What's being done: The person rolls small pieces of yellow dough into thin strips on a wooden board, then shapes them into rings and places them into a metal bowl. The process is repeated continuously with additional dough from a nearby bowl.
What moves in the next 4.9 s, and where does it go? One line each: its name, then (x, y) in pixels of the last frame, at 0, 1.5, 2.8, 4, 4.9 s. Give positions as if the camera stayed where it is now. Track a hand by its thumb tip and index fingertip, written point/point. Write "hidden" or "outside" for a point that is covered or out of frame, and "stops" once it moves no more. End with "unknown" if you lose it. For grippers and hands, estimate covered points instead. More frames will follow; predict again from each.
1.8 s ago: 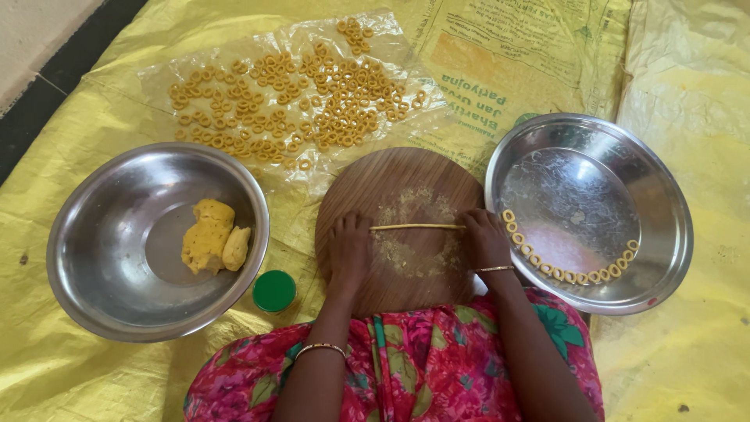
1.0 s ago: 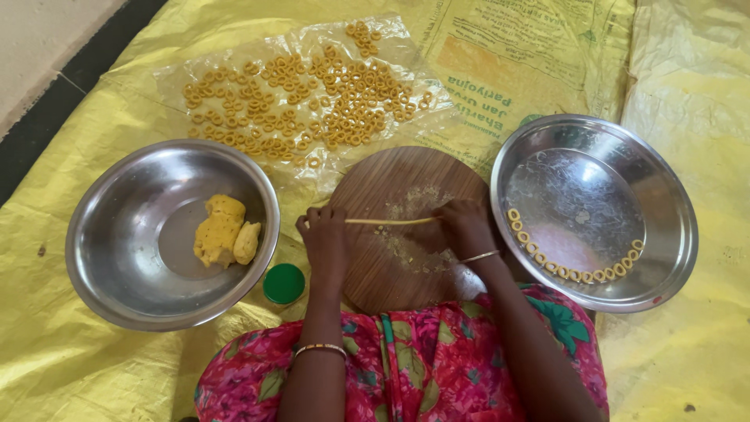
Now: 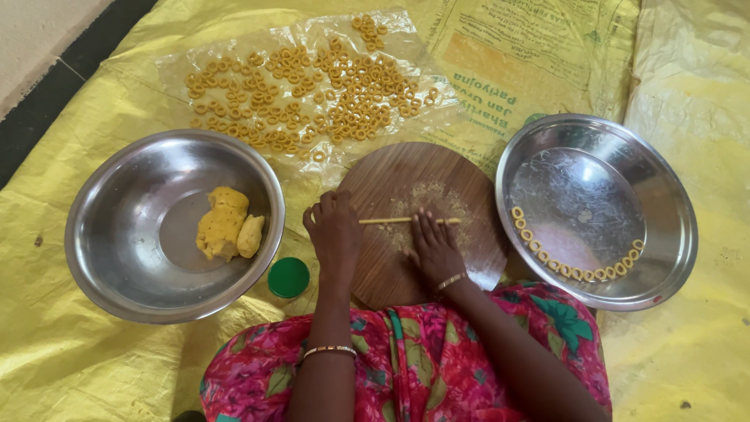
thin yellow dough strip: (398, 220) (410, 224) (423, 224) stops
wide shallow steel bowl: (596, 212) (596, 212) (596, 212) (596, 212) (629, 208)
left hand: (350, 212)/(347, 196) (362, 205)/(352, 181) (368, 207)/(358, 186) (369, 208)/(360, 187) (359, 230)/(357, 219)
right hand: (406, 249)/(417, 215) (426, 252)/(436, 219) (438, 265)/(454, 223) (458, 248)/(479, 210) (513, 229)/(511, 214)

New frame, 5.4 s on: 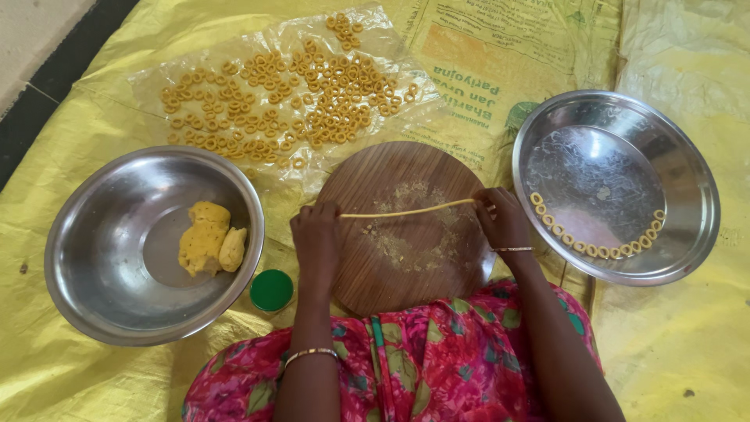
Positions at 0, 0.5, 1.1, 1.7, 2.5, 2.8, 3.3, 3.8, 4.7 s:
thin yellow dough strip: (408, 212) (385, 218) (385, 214) (391, 214) (389, 214) (393, 218) (394, 217) (395, 214) (401, 211)
left hand: (342, 220)/(338, 214) (307, 229)/(310, 223) (315, 215)/(315, 205) (317, 215)/(317, 200) (320, 213)/(320, 197) (322, 212)/(319, 195) stops
right hand: (476, 205)/(479, 199) (436, 239)/(445, 209) (436, 231)/(444, 202) (441, 230)/(452, 199) (421, 226)/(429, 194) (426, 250)/(441, 215) (429, 245)/(445, 213) (428, 232)/(451, 202) (446, 227)/(469, 198)

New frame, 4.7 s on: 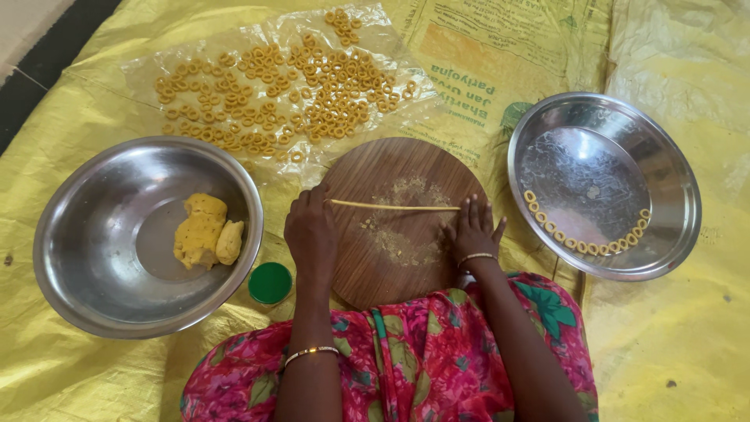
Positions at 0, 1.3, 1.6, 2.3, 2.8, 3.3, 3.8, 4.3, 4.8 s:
thin yellow dough strip: (401, 207) (404, 209) (404, 218) (445, 216) (445, 218) (406, 219) (412, 218) (438, 219) (451, 225)
left hand: (328, 203)/(326, 187) (328, 206)/(326, 190) (335, 207)/(330, 191) (392, 223)/(397, 202) (388, 228)/(389, 207) (367, 227)/(368, 221) (386, 237)/(395, 241) (390, 215)/(394, 210) (390, 219)/(393, 214)
right hand: (444, 225)/(466, 197) (470, 224)/(489, 209) (492, 211)/(488, 208) (404, 232)/(405, 214) (404, 233)/(404, 225) (422, 235)/(421, 226) (410, 250)/(410, 245) (418, 229)/(412, 222) (409, 227)/(410, 220)

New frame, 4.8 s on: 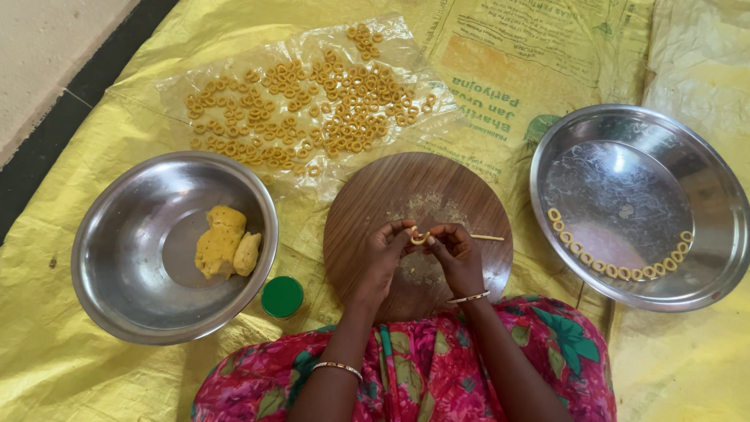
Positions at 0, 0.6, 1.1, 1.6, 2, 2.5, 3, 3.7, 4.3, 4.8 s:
thin yellow dough strip: (475, 237) (470, 235) (470, 235) (473, 234) (474, 234) (461, 232) (472, 233) (478, 235) (462, 234) (459, 234)
small yellow dough ring: hidden hidden hidden hidden hidden (394, 221) (416, 233) (418, 239) (394, 231) (391, 225)
left hand: (410, 230)/(414, 224) (420, 236)/(421, 233) (418, 240)/(416, 228) (421, 238)/(415, 230) (416, 239)/(414, 227) (391, 220)/(390, 216) (411, 230)/(409, 227) (410, 230)/(406, 219) (392, 225)/(385, 216) (383, 219)/(381, 215)
right hand: (430, 237)/(431, 230) (427, 241)/(423, 232) (425, 241)/(418, 230) (424, 238)/(419, 229) (422, 242)/(423, 231) (407, 253)/(403, 240) (422, 236)/(421, 231) (426, 235)/(427, 227) (422, 237)/(422, 233) (392, 245)/(401, 236)

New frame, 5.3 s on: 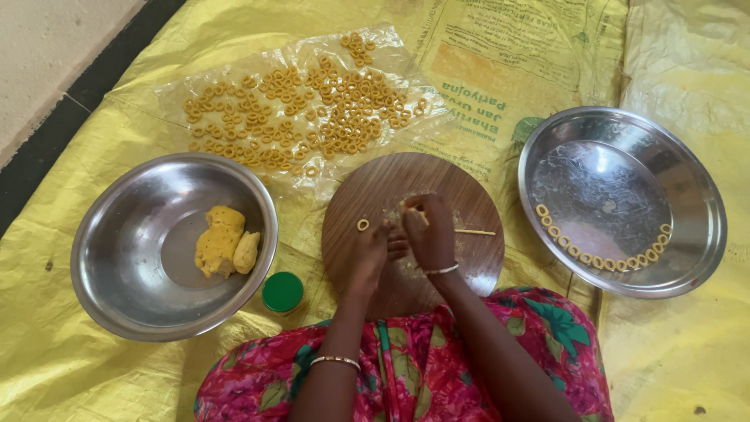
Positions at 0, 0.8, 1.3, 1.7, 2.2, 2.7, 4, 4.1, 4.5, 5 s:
thin yellow dough strip: (466, 231) (467, 234) (465, 234) (468, 235) (469, 235) (459, 235) (472, 235) (471, 234) (471, 234) (449, 233)
small yellow dough ring: hidden hidden hidden (411, 240) (406, 236) (401, 231) (411, 239) (412, 239) (411, 238) (378, 226)
left hand: (385, 219)/(396, 226) (410, 235)/(414, 229) (409, 234)/(412, 231) (411, 236)/(412, 232) (412, 243)/(412, 234) (400, 226)/(399, 222) (405, 230)/(406, 227) (407, 231)/(406, 226) (409, 232)/(405, 225) (378, 221)/(369, 212)
right hand: (407, 211)/(411, 207) (426, 239)/(423, 233) (420, 240)/(420, 235) (427, 234)/(425, 230) (418, 243)/(419, 234) (419, 239)/(413, 231) (422, 234)/(422, 224) (421, 235)/(421, 224) (422, 235)/(421, 224) (405, 251)/(400, 239)

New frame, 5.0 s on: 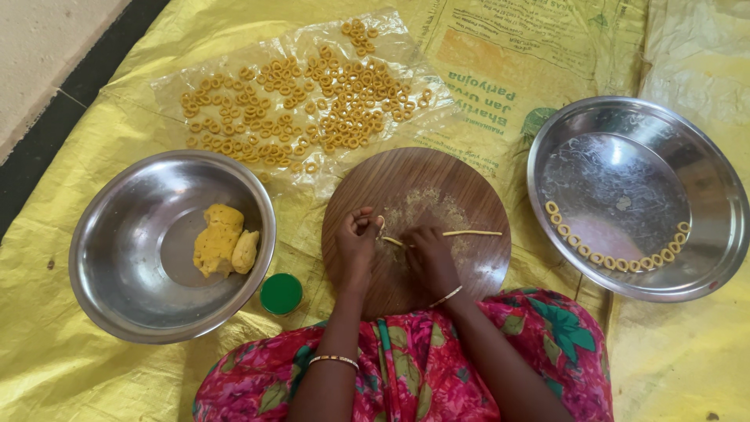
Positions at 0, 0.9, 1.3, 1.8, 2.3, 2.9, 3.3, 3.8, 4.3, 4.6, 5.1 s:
thin yellow dough strip: (454, 232) (442, 169) (394, 209) (389, 208) (389, 209) (389, 209) (383, 204) (394, 217) (389, 211) stops
left hand: (381, 219)/(372, 210) (392, 224)/(396, 223) (403, 234)/(410, 239) (407, 235)/(403, 232) (408, 231)/(412, 227) (413, 234)/(413, 231) (415, 237)/(410, 228) (399, 227)/(396, 222) (410, 232)/(409, 228) (410, 231)/(413, 229) (413, 233)/(416, 228)
right hand: (407, 250)/(402, 238) (470, 175)/(477, 173) (423, 246)/(422, 240) (420, 252)/(416, 245) (420, 241)/(421, 233) (420, 241)/(418, 234) (422, 241)/(414, 226) (422, 241)/(421, 229) (421, 236)/(420, 227) (426, 236)/(422, 231) (427, 236)/(422, 233)

